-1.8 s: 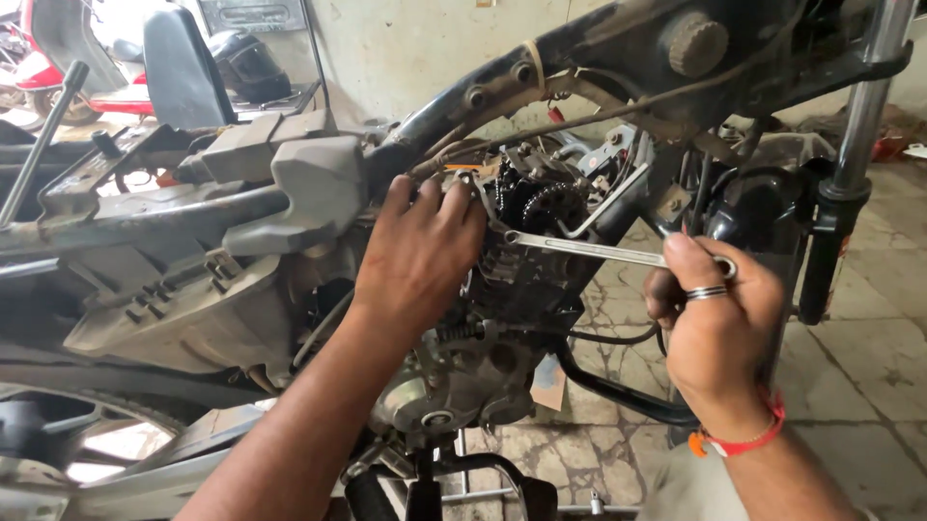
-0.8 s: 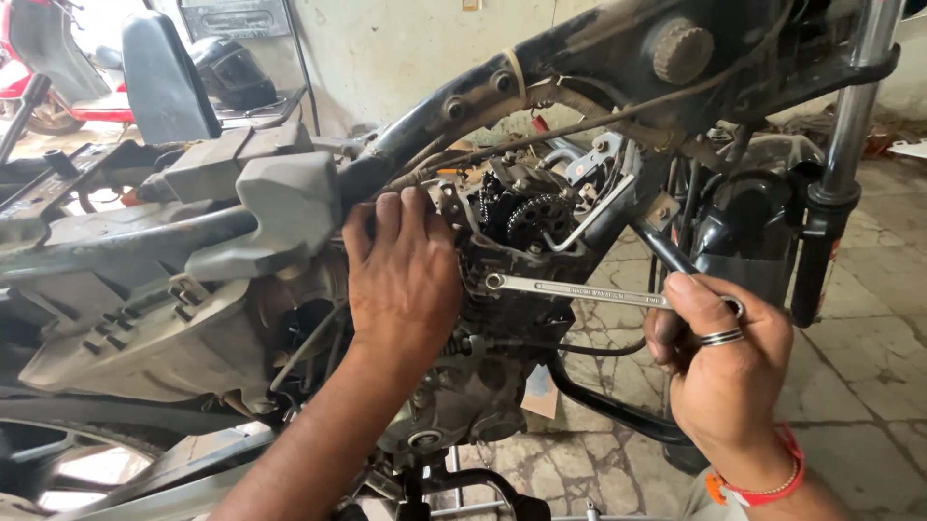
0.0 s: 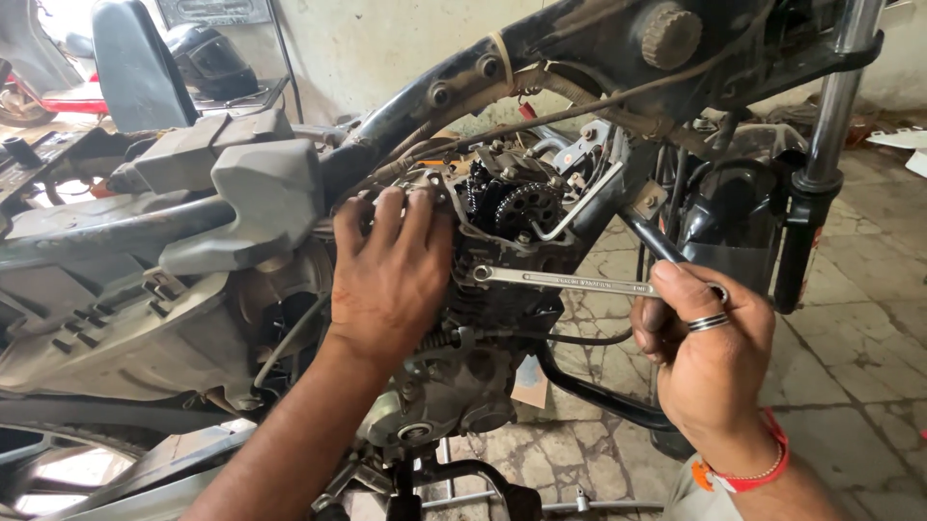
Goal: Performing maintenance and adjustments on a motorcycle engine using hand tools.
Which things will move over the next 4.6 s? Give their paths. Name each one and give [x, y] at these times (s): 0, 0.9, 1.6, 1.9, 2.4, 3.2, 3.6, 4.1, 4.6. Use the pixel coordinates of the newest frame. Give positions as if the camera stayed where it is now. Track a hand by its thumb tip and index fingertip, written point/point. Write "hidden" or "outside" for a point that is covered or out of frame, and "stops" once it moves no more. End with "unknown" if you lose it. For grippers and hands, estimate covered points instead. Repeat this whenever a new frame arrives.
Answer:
left hand: [430, 246]/[434, 211] [426, 253]/[426, 227] [425, 246]/[430, 227] [422, 247]/[428, 227] [421, 243]/[428, 229] [422, 240]/[422, 225] [422, 239]/[424, 227] [418, 241]/[421, 219] [422, 240]/[423, 217]

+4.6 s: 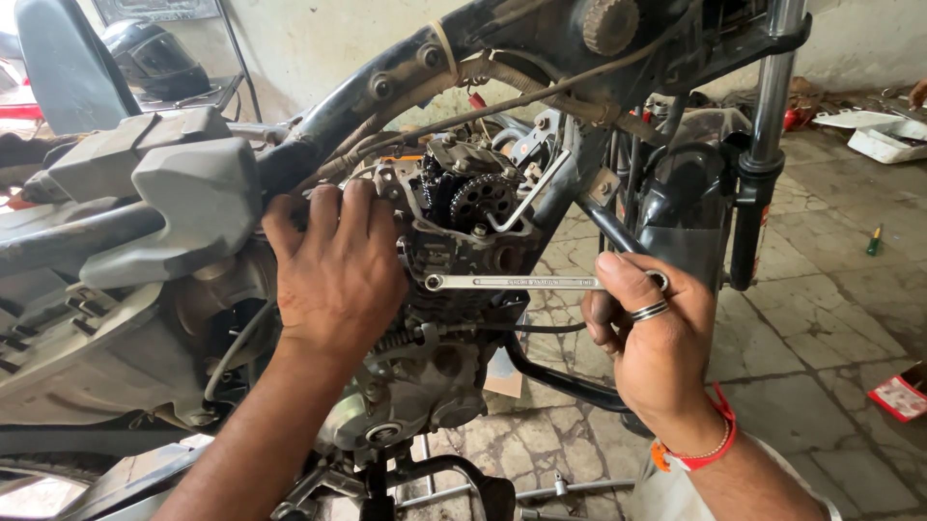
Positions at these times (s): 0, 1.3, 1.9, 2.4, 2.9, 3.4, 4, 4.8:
silver ring spanner: [546, 282] [546, 282] [545, 281] [545, 283] [546, 280] [698, 323] [844, 271] [539, 352]
right hand: [616, 262]/[605, 308] [613, 261]/[603, 307] [614, 261]/[603, 302] [614, 261]/[601, 300] [614, 261]/[603, 306] [741, 239]/[694, 272] [786, 279]/[773, 307] [554, 369]/[545, 360]

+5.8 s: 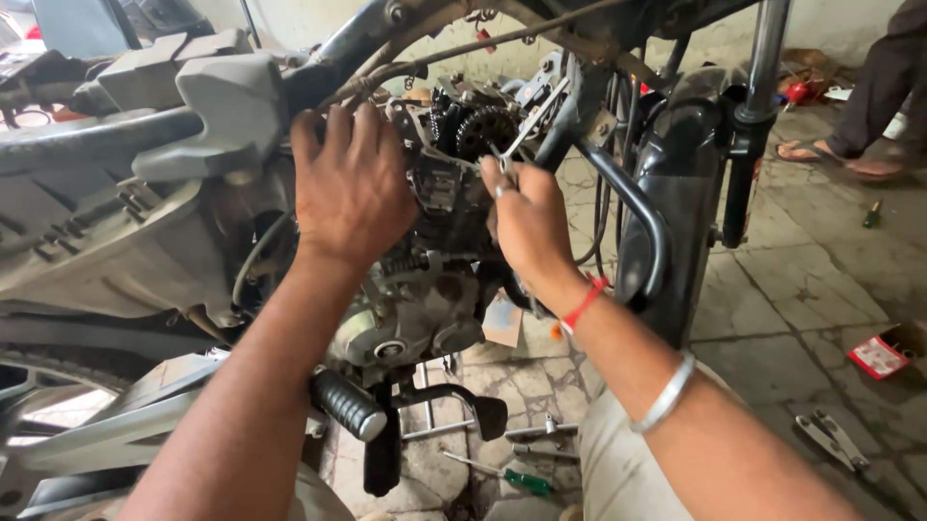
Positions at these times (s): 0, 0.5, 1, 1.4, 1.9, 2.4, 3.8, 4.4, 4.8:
silver ring spanner: [508, 181] [504, 234] [500, 238] [502, 235] [503, 237] [503, 237] [499, 241] stops
left hand: [386, 180]/[381, 132] [390, 179]/[385, 140] [387, 172]/[386, 134] [388, 172]/[388, 146] [383, 166]/[386, 146] [389, 176]/[385, 138] [391, 168]/[388, 128] [387, 167]/[379, 124] [405, 175]/[383, 141]

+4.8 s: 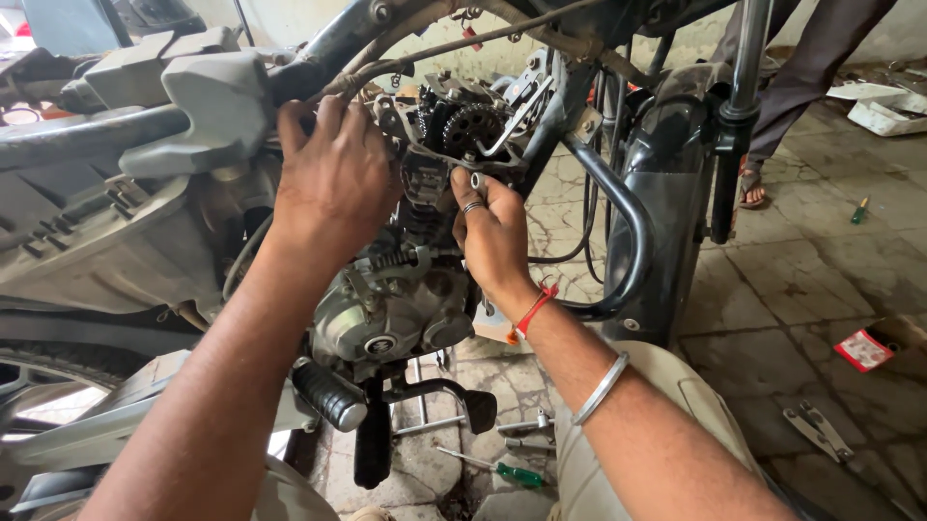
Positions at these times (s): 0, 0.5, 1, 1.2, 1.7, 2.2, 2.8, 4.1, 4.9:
silver ring spanner: [482, 242] [483, 242] [479, 243] [476, 243] [446, 316] [378, 310] [380, 295] [375, 225] [373, 308]
left hand: [388, 174]/[366, 142] [386, 143]/[378, 129] [398, 158]/[384, 135] [409, 165]/[389, 122] [300, 215]/[315, 231] [376, 255]/[370, 256] [378, 245]/[374, 245] [365, 248]/[376, 237] [375, 249]/[376, 227]
right hand: [457, 170]/[454, 208] [459, 174]/[456, 210] [452, 175]/[453, 213] [448, 175]/[440, 214] [426, 268]/[430, 296] [368, 388]/[374, 365] [357, 373]/[365, 349] [381, 241]/[430, 228] [379, 407]/[362, 383]

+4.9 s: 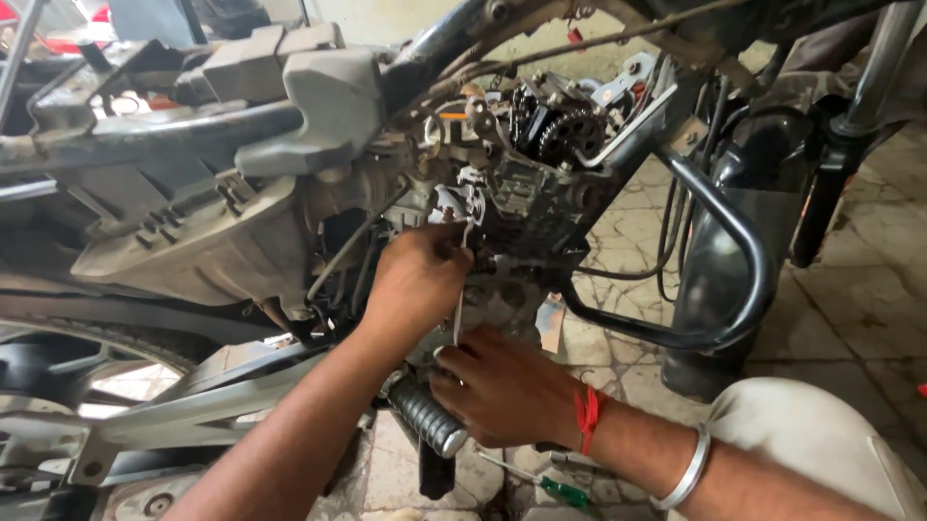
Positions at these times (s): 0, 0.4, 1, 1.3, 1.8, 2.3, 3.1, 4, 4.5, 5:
silver ring spanner: [458, 311] [457, 316] [464, 311] [494, 232] [487, 269] [479, 287] [468, 269] [473, 263] [533, 183] [545, 239]
left hand: [465, 250]/[463, 227] [468, 261]/[465, 233] [464, 253]/[467, 234] [460, 247]/[463, 238] [457, 231]/[461, 221] [481, 238]/[454, 203] [496, 225]/[460, 196] [478, 246]/[467, 200] [515, 171]/[513, 186] [464, 244]/[457, 199]
right hand: [459, 414]/[443, 387] [466, 419]/[442, 390] [475, 429]/[452, 392] [483, 255]/[528, 261] [480, 346]/[495, 341] [477, 362]/[470, 350] [432, 352]/[448, 340] [448, 347]/[466, 340] [536, 196]/[570, 199] [578, 240]/[611, 255]

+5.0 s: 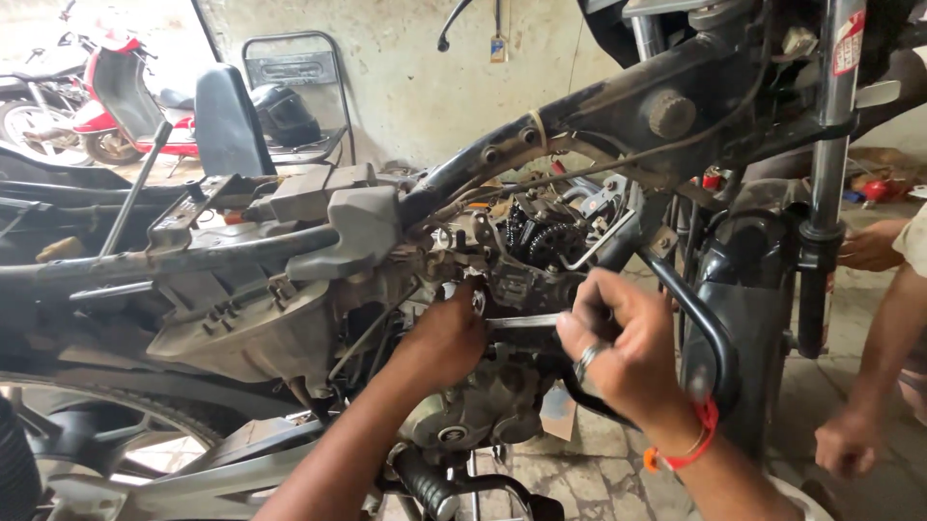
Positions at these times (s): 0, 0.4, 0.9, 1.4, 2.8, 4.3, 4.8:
silver ring spanner: [533, 321] [501, 329] [477, 346] [476, 344] [519, 263] [582, 285] [573, 294]
left hand: [474, 319]/[469, 280] [471, 331]/[458, 280] [465, 336]/[467, 280] [464, 339]/[469, 279] [477, 279]/[476, 299] [475, 273]/[469, 296] [475, 273]/[468, 288]
right hand: [560, 322]/[588, 336] [499, 372]/[516, 388] [461, 417]/[464, 412] [468, 433]/[467, 422] [531, 254]/[563, 272] [603, 264]/[636, 282] [591, 271]/[623, 287]

